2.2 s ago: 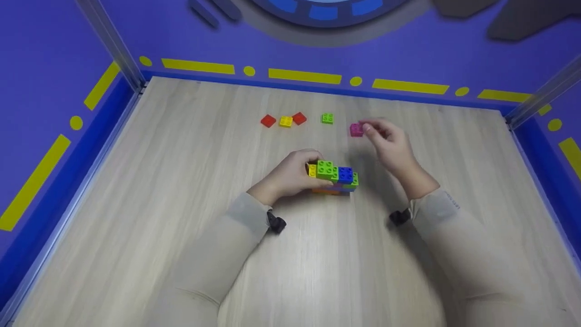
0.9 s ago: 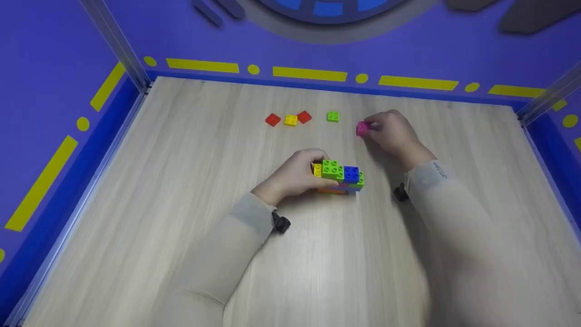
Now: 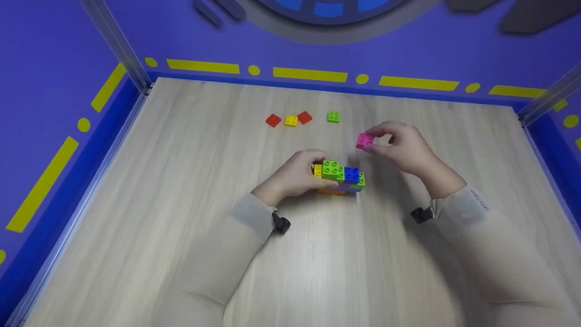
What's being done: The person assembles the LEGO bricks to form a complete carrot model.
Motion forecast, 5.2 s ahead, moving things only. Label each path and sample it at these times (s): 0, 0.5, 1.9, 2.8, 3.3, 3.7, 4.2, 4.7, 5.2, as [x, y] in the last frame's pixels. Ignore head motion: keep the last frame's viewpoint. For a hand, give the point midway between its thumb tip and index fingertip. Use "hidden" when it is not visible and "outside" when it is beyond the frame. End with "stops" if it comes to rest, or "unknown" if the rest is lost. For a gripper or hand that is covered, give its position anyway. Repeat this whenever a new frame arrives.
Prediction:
pink square brick: [364, 142] [358, 157] [347, 169] stops
red square brick: [273, 120] [273, 120] [273, 120] [273, 120] [273, 120] [273, 120] [273, 121] [284, 131] [314, 147]
left hand: [337, 182] [337, 181] [337, 181] [327, 155] [277, 120] [276, 123] [278, 129] [289, 140] [316, 149]
right hand: [367, 146] [359, 161] [348, 175] stops

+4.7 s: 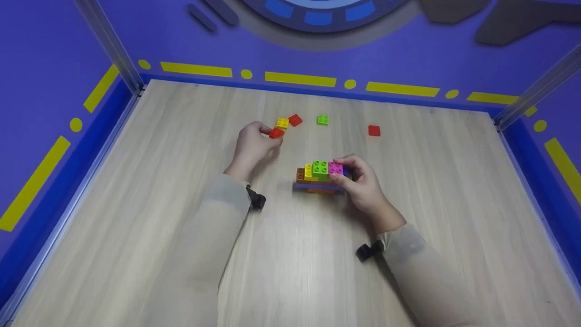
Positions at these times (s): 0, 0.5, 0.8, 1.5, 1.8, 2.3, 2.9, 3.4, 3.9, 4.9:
red square brick: [276, 133] [304, 147] [307, 154] [313, 165] stops
left hand: [281, 141] [306, 149] [311, 159] [318, 170] [318, 171] [318, 171] [318, 172] [322, 179] stops
right hand: [336, 172] [336, 172] [336, 171] [336, 173] [336, 172] [336, 172] [335, 172] [335, 172] [367, 136] [374, 135]

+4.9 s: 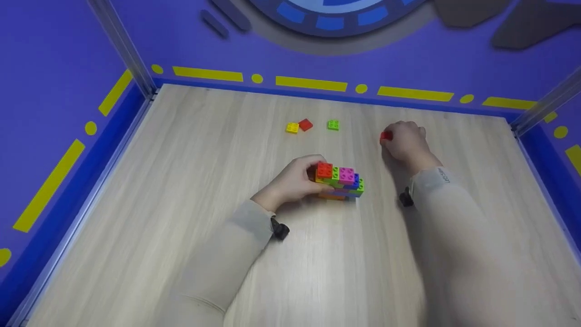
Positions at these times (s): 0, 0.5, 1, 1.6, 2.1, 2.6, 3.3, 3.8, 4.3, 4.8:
red square brick: [386, 137] [376, 141] [373, 150] [366, 161] [358, 170] [356, 171] stops
left hand: [335, 184] [335, 185] [335, 185] [335, 185] [335, 184] [335, 185] [335, 185] [330, 185] [304, 156] [295, 132]
right hand: [386, 140] [373, 149] [371, 154] [363, 164] [356, 174] [353, 176] [352, 178] stops

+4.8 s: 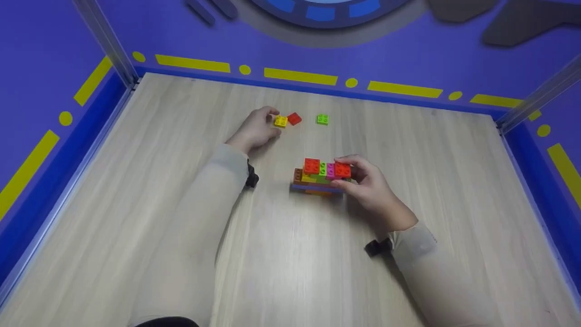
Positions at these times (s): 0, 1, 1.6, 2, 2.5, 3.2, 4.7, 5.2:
yellow square brick: [281, 121] [279, 120] [285, 132] [304, 133] [325, 157] [328, 167] stops
left hand: [283, 126] [284, 126] [291, 135] [311, 138] [331, 162] [335, 173] [332, 174] [321, 141]

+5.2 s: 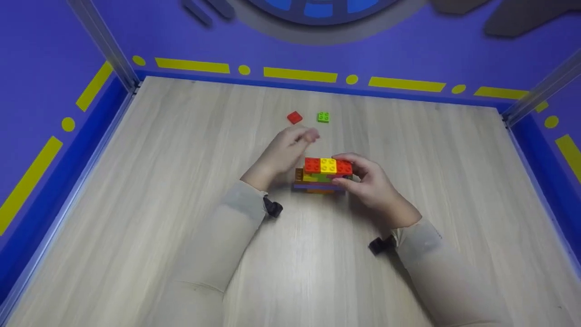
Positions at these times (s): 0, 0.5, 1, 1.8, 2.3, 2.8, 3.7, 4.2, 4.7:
red square brick: [294, 117] [294, 117] [296, 119] [289, 123] [297, 136] [298, 148] [305, 162] stops
left hand: [322, 139] [301, 119] [303, 125] [295, 130] [304, 141] [304, 155] [310, 169] [312, 170] [320, 171]

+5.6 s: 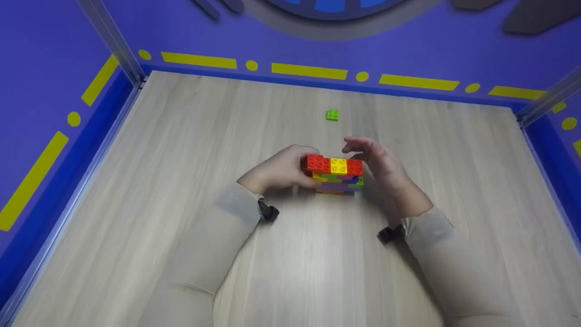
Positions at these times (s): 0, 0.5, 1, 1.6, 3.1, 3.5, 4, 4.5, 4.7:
lime green square brick: [332, 114] [332, 114] [332, 114] [332, 125] [368, 146] [366, 161] [363, 164] stops
right hand: [357, 144] [354, 121] [340, 117] [337, 132] [367, 153] [364, 166] [363, 170] stops

